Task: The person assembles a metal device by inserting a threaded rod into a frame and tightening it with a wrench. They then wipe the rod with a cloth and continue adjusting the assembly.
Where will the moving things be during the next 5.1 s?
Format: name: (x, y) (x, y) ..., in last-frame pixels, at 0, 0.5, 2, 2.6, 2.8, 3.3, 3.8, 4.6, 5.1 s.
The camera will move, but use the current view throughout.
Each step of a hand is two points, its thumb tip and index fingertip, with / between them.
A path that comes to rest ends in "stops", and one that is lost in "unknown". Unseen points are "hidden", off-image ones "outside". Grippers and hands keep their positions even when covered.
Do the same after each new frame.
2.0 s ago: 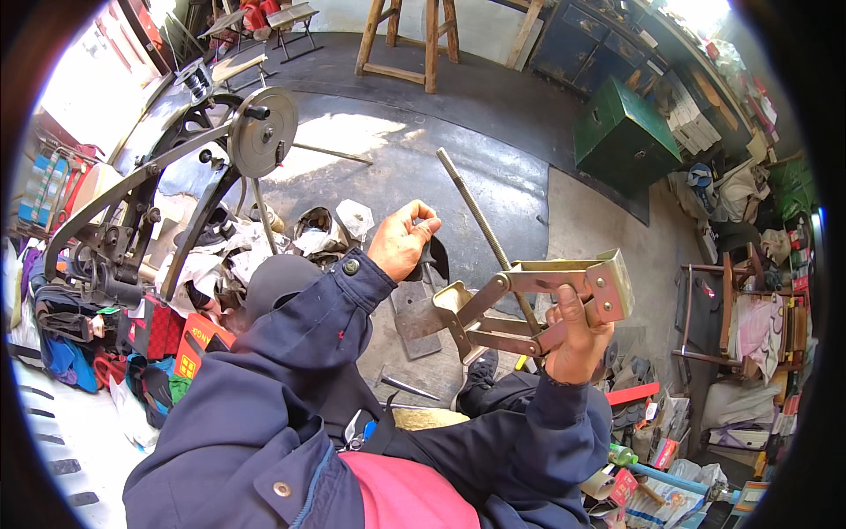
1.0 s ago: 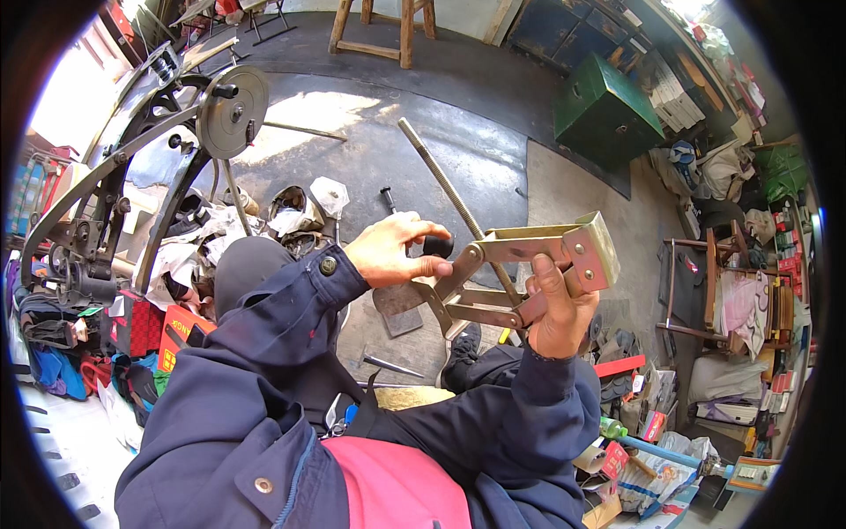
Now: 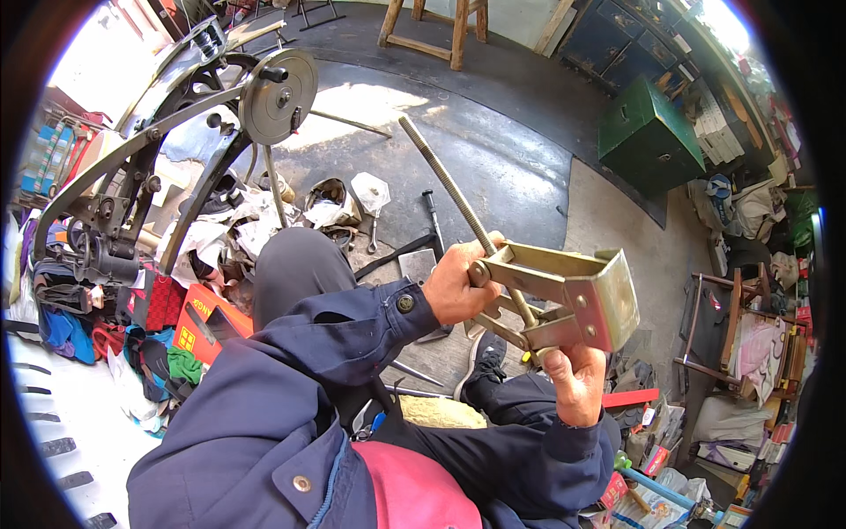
metal scissor jack with threaded rod: (545, 294) (546, 292) (571, 314) (571, 311) (569, 310) (556, 315) (550, 310) (557, 309) (559, 306)
left hand: (493, 282)/(510, 262) (492, 286)/(501, 270) (507, 294)/(519, 265) (508, 297)/(520, 261) (507, 298)/(520, 259) (495, 289)/(508, 276) (491, 289)/(508, 271) (498, 288)/(509, 274) (500, 292)/(514, 273)
right hand: (552, 352)/(548, 326) (554, 354)/(530, 350) (546, 365)/(559, 350) (561, 369)/(575, 346) (582, 369)/(549, 358) (580, 350)/(531, 372) (567, 347)/(529, 372) (575, 352)/(540, 380) (557, 366)/(561, 343)

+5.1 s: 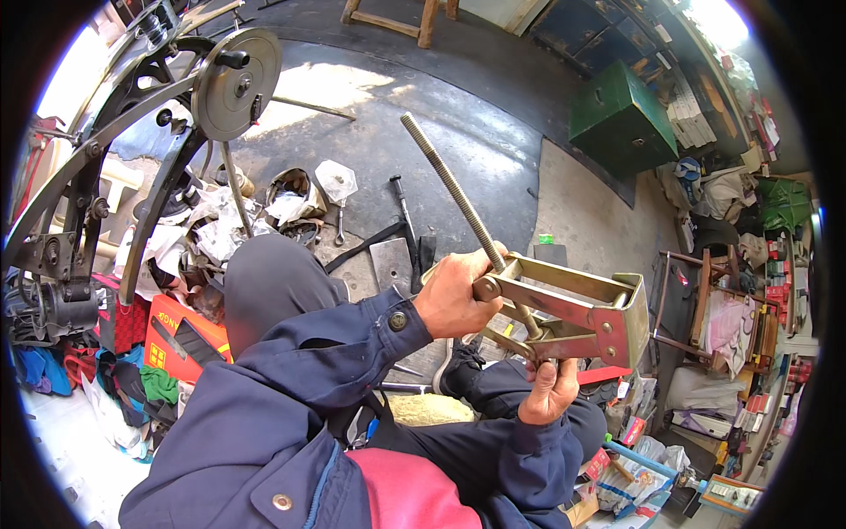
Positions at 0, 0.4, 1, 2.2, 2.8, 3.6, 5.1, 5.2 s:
right hand: (551, 366)/(550, 339) (568, 357)/(533, 348) (550, 368)/(559, 340) (551, 371)/(552, 342) (561, 344)/(527, 382) (570, 348)/(527, 376) (568, 355)/(525, 379) (561, 360)/(519, 372)

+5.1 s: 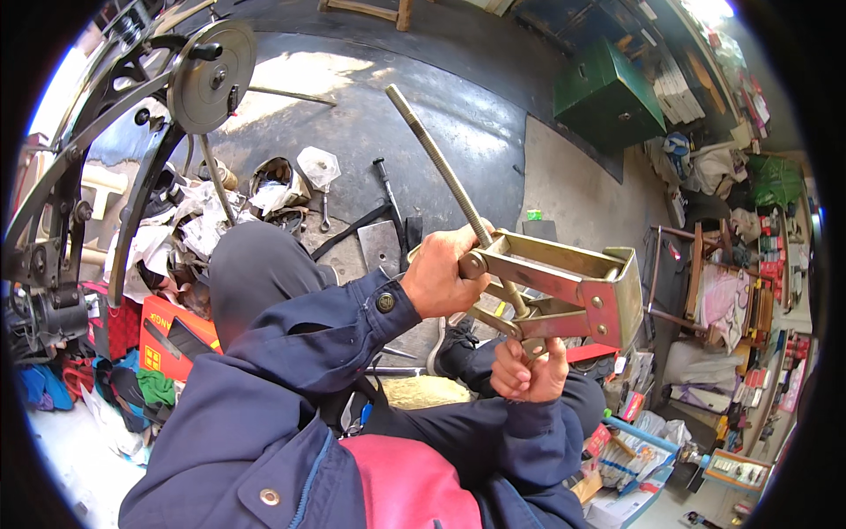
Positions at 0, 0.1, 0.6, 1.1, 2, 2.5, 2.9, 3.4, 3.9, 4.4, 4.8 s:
metal scissor jack with threaded rod: (539, 283) (534, 284) (522, 281) (509, 277) (516, 287) (523, 287) (526, 286) stops
right hand: (561, 329)/(518, 355) (554, 335)/(512, 348) (549, 336)/(510, 331) (507, 338)/(528, 319) (541, 339)/(509, 324) (530, 345)/(519, 326) (532, 353)/(526, 327) (532, 357)/(518, 334) (541, 349)/(519, 336) (534, 349)/(532, 329) (534, 346)/(512, 340)

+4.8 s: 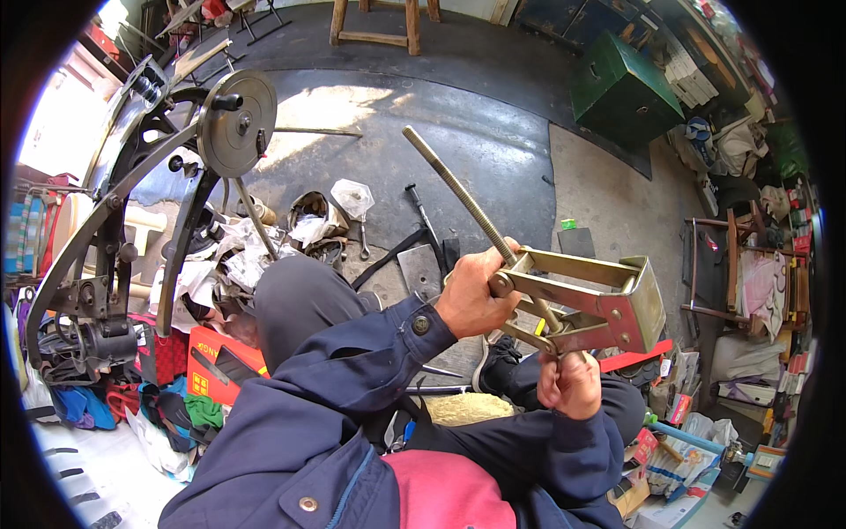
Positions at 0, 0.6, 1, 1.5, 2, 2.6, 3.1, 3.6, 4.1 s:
metal scissor jack with threaded rod: (563, 300) (563, 298) (565, 298) (564, 296) (564, 295) (548, 278) (549, 272) (566, 274) (566, 272)
left hand: (515, 279)/(518, 266) (515, 280)/(518, 265) (516, 280)/(518, 265) (517, 277)/(518, 263) (515, 277)/(517, 264) (494, 271)/(497, 258) (495, 272)/(504, 240) (500, 274)/(513, 245) (502, 272)/(514, 241)
right hand: (569, 357)/(548, 352) (577, 361)/(567, 340) (562, 361)/(580, 335) (576, 359)/(571, 338) (561, 356)/(571, 339) (563, 339)/(576, 312) (562, 340)/(570, 314) (582, 339)/(567, 329) (593, 345)/(567, 323)

